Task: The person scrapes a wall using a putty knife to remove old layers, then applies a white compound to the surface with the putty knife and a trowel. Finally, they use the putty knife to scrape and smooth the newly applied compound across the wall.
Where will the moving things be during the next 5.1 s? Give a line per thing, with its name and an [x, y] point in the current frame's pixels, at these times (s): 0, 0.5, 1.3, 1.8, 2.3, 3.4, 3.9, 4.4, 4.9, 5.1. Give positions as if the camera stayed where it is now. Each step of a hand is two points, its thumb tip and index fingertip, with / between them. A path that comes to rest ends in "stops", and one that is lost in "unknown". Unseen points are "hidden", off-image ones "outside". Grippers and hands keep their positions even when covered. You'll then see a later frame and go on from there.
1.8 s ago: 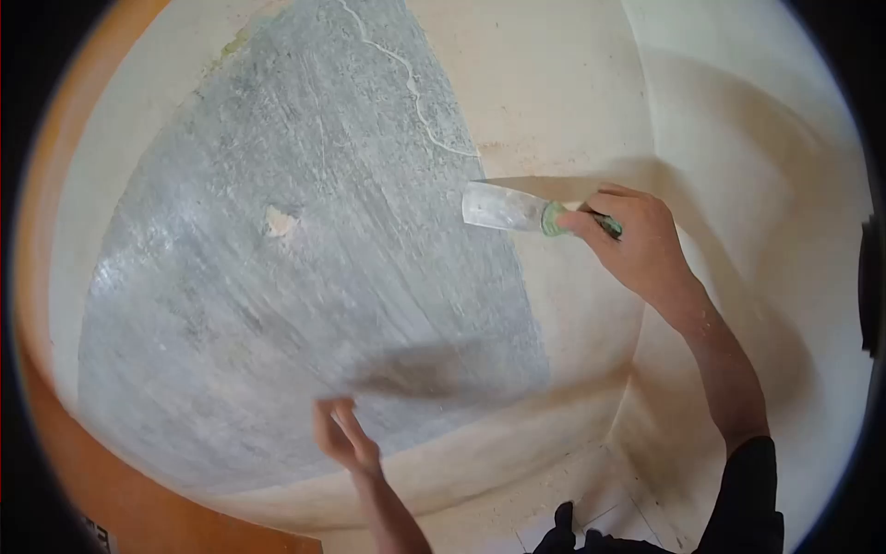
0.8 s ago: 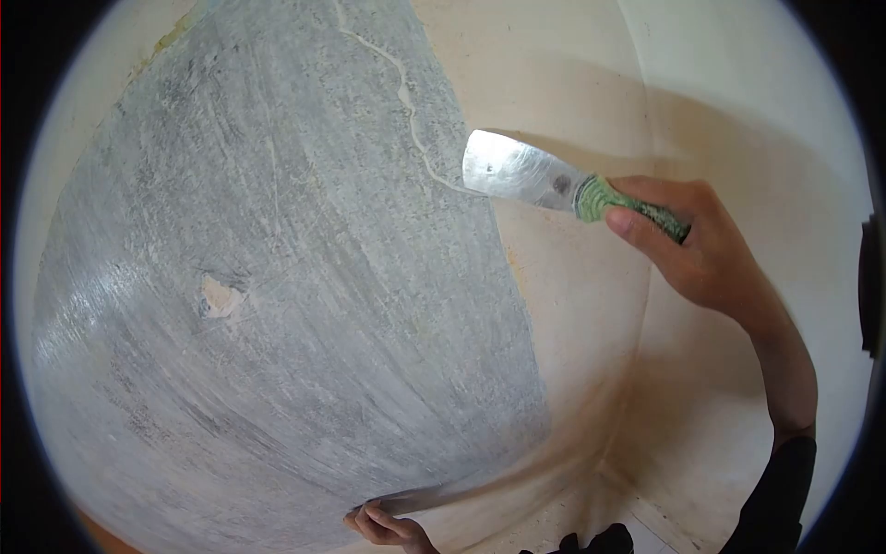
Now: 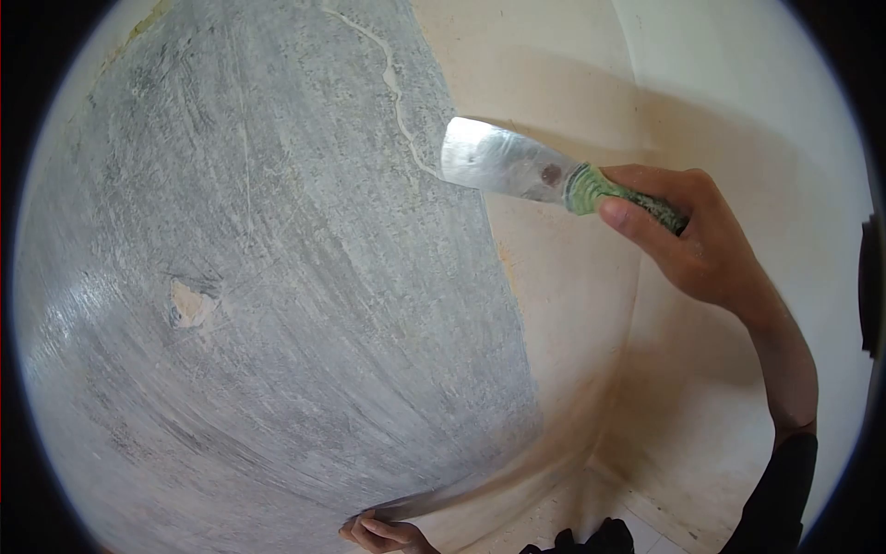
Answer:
putty knife with green handle: [561, 183] [569, 175] [559, 183] [566, 183] [566, 186] [575, 196] [576, 207] [575, 221] [516, 250] [517, 250]
right hand: [610, 208]/[597, 196] [609, 208]/[601, 189] [600, 217]/[593, 193] [608, 215]/[601, 193] [600, 221]/[591, 207] [618, 223]/[610, 210] [614, 236]/[607, 217] [614, 247]/[605, 250] [558, 288]/[556, 341] [556, 286]/[546, 348]

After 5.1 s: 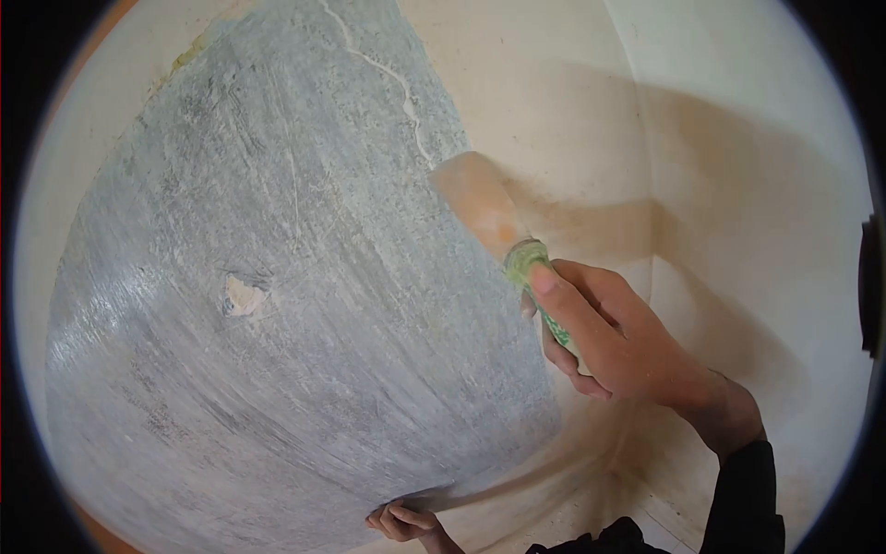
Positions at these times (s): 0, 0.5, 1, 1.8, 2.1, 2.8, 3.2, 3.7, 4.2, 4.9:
putty knife with green handle: [516, 249] [500, 209] [503, 206] [521, 215] [521, 217] [525, 176] [526, 186] [516, 174] [489, 108] [478, 91]
left hand: [394, 507]/[400, 506] [394, 508]/[401, 507] [394, 509]/[402, 508] [392, 513]/[402, 514] [391, 512]/[401, 512] [398, 509]/[409, 508] [412, 503]/[424, 501] [411, 491]/[417, 488] [415, 492]/[419, 488] [425, 492]/[425, 489]
right hand: [548, 277]/[545, 333] [527, 226]/[535, 304] [528, 215]/[530, 294] [543, 224]/[539, 290] [550, 208]/[539, 282] [549, 161]/[567, 236] [546, 166]/[563, 236] [527, 159]/[545, 229] [508, 92]/[525, 148] [495, 80]/[504, 139]

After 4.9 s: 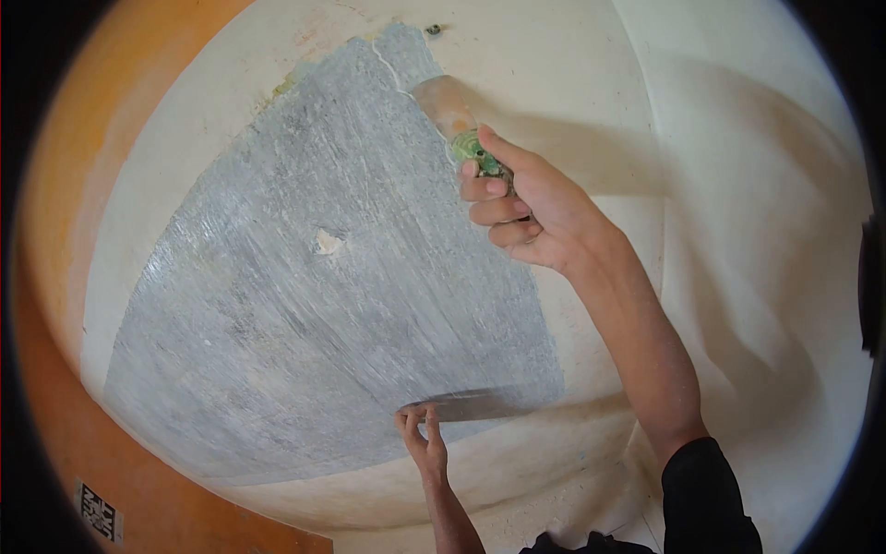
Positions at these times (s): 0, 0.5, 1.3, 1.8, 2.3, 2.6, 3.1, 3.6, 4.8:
putty knife with green handle: [464, 138] [427, 90] [455, 181] [448, 117] [448, 99] [441, 87] [434, 68] [432, 73] [369, 64]
left hand: [432, 410]/[434, 410] [427, 413]/[431, 412] [484, 227]/[450, 199] [478, 147]/[447, 119] [475, 132]/[453, 106] [463, 121]/[441, 100] [460, 98]/[437, 79] [455, 106]/[435, 88] [342, 79]/[351, 56]
right hand: [479, 126]/[474, 170] [442, 82]/[436, 122] [531, 185]/[511, 189] [588, 317]/[615, 277] stops

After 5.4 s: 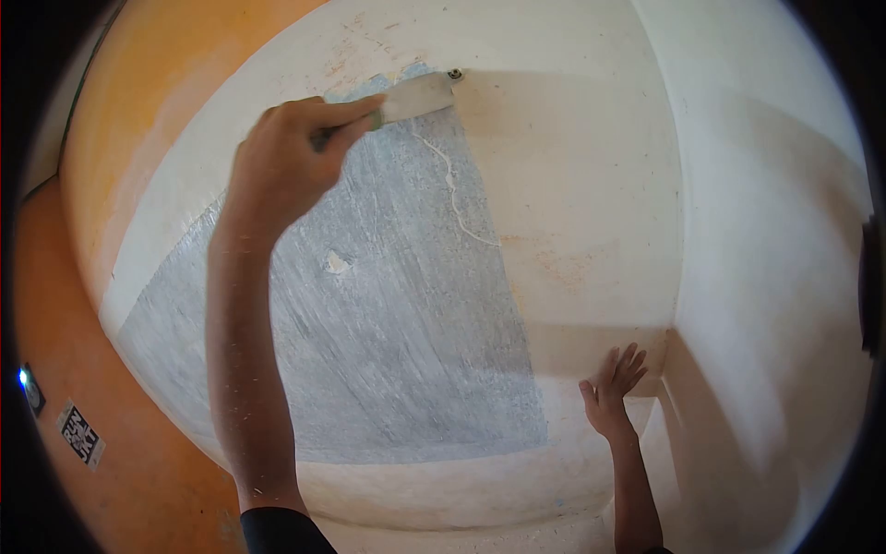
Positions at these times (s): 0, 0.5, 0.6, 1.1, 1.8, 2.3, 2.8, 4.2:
putty knife with green handle: [382, 112] [386, 109] [373, 112] [383, 126] [461, 210] [462, 146] [470, 179] [468, 171]
left hand: [360, 123]/[377, 98] [363, 122]/[377, 98] [353, 128]/[367, 102] [361, 138]/[374, 115] [480, 220]/[481, 226] [490, 158]/[501, 161] [495, 190]/[501, 186] [494, 179]/[502, 182]

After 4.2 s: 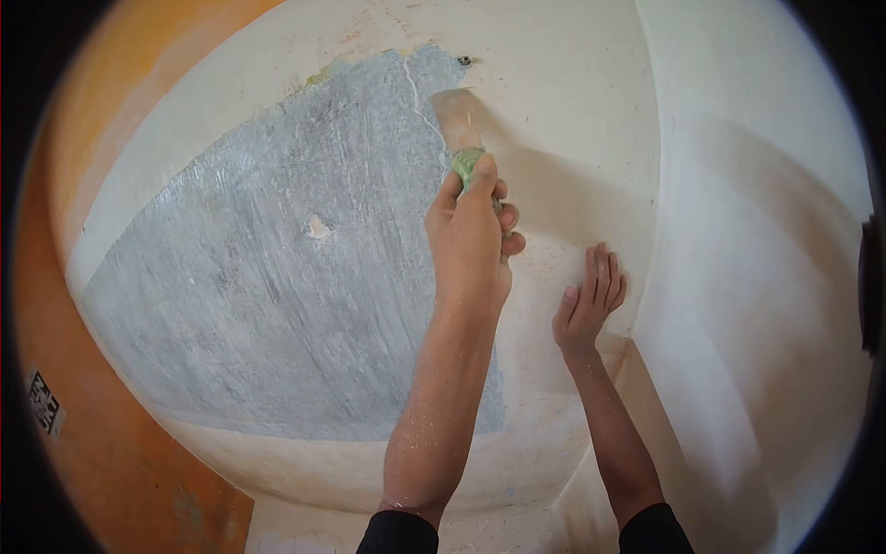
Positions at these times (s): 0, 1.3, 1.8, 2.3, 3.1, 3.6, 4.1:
putty knife with green handle: [468, 152] [471, 149] [471, 183] [469, 154] [475, 154] [478, 180] [472, 158]
left hand: [492, 162]/[497, 167] [490, 155]/[494, 162] [490, 189]/[497, 195] [489, 167]/[493, 165] [499, 171]/[499, 166] [502, 183]/[504, 189] [487, 168]/[500, 175]

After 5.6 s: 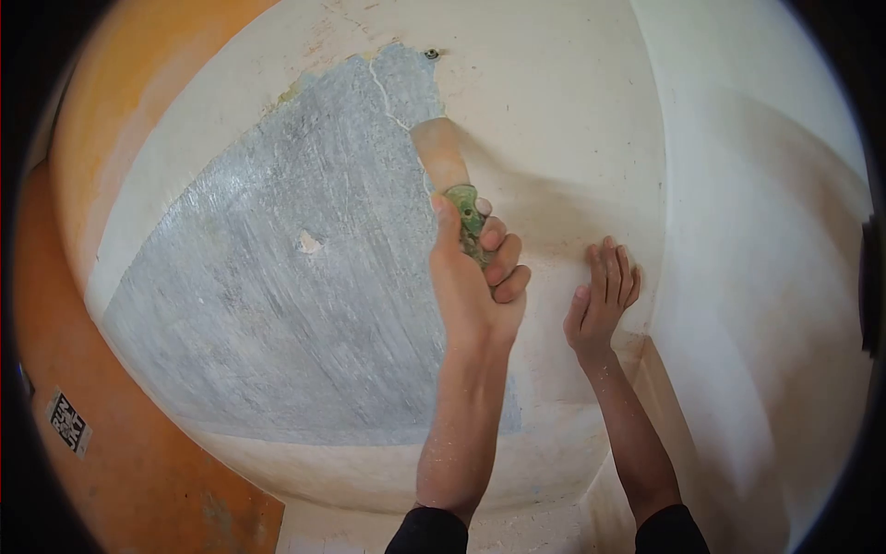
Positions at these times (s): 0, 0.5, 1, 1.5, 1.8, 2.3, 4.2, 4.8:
putty knife with green handle: [455, 191] [436, 136] [428, 117] [432, 129] [430, 137] [418, 124] [407, 102] [417, 107]
left hand: [441, 194]/[483, 203] [423, 150]/[465, 156] [421, 129]/[458, 137] [419, 127]/[460, 132] [418, 140]/[455, 146] [403, 125]/[440, 122] [395, 106]/[429, 98] [405, 113]/[441, 115]

